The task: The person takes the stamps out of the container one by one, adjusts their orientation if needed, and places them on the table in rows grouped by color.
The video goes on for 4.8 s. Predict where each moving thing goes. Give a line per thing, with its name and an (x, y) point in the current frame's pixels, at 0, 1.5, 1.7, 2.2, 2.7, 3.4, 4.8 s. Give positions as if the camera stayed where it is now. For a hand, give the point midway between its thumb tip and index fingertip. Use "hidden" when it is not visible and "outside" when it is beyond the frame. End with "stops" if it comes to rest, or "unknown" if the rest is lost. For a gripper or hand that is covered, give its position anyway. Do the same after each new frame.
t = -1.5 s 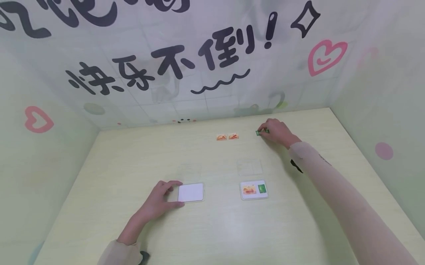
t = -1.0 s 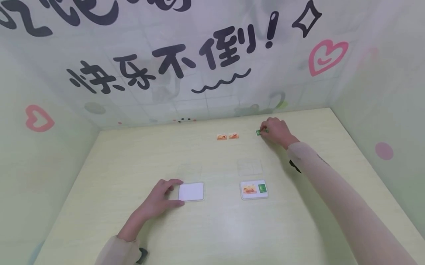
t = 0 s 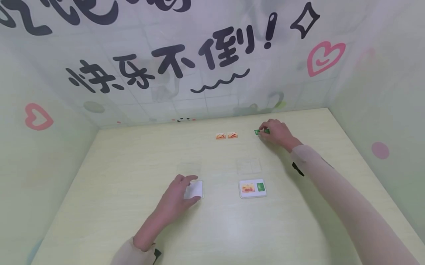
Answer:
left hand: (193, 188) (230, 187) (231, 188) (233, 189) stops
right hand: (254, 132) (253, 147) (252, 150) (250, 163) (249, 175) (247, 186) (247, 189)

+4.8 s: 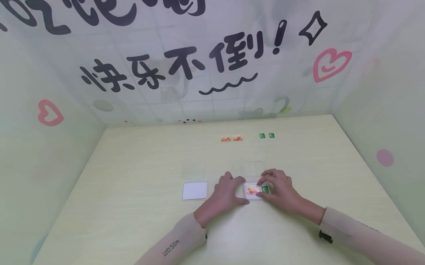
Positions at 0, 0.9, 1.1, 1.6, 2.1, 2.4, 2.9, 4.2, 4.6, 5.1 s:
orange stamp: (252, 191) (253, 191) (253, 192) (253, 192) (252, 193) (252, 193) (255, 188) (254, 173) (253, 169) (249, 165)
right hand: (252, 191) (253, 191) (252, 190) (253, 190) (253, 191) (252, 190) (254, 185) (253, 169) (251, 166) (248, 161)

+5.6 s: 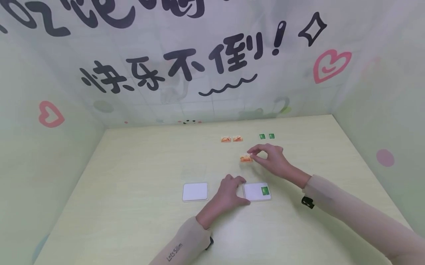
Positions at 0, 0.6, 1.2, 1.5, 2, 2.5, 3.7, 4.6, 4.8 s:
orange stamp: (246, 158) (241, 154) (236, 150) (235, 148) (231, 143) (226, 141) (218, 139) (215, 139) (214, 139)
right hand: (244, 155) (240, 150) (234, 145) (232, 143) (228, 139) (223, 136) (214, 135) (212, 135) (211, 136)

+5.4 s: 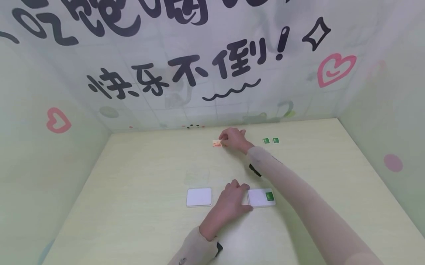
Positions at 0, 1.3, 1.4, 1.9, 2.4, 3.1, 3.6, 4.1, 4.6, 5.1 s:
right hand: (215, 141) (212, 145) (212, 145) (216, 143) (218, 147) (221, 155) (227, 159) (233, 162) (242, 167) (251, 175)

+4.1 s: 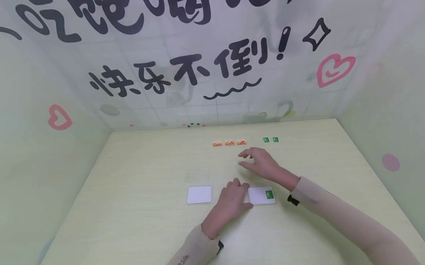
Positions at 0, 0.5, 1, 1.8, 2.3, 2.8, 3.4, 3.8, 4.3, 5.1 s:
right hand: (233, 160) (243, 166) (251, 173) (258, 190) (263, 195) (264, 196) stops

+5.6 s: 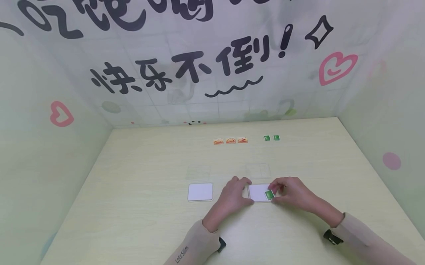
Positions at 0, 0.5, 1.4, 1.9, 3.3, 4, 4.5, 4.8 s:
green stamp: (270, 195) (269, 195) (270, 194) (271, 187) (268, 163) (264, 153) (261, 145) (260, 142)
right hand: (265, 197) (264, 196) (263, 195) (264, 186) (261, 162) (257, 151) (254, 144) (254, 140)

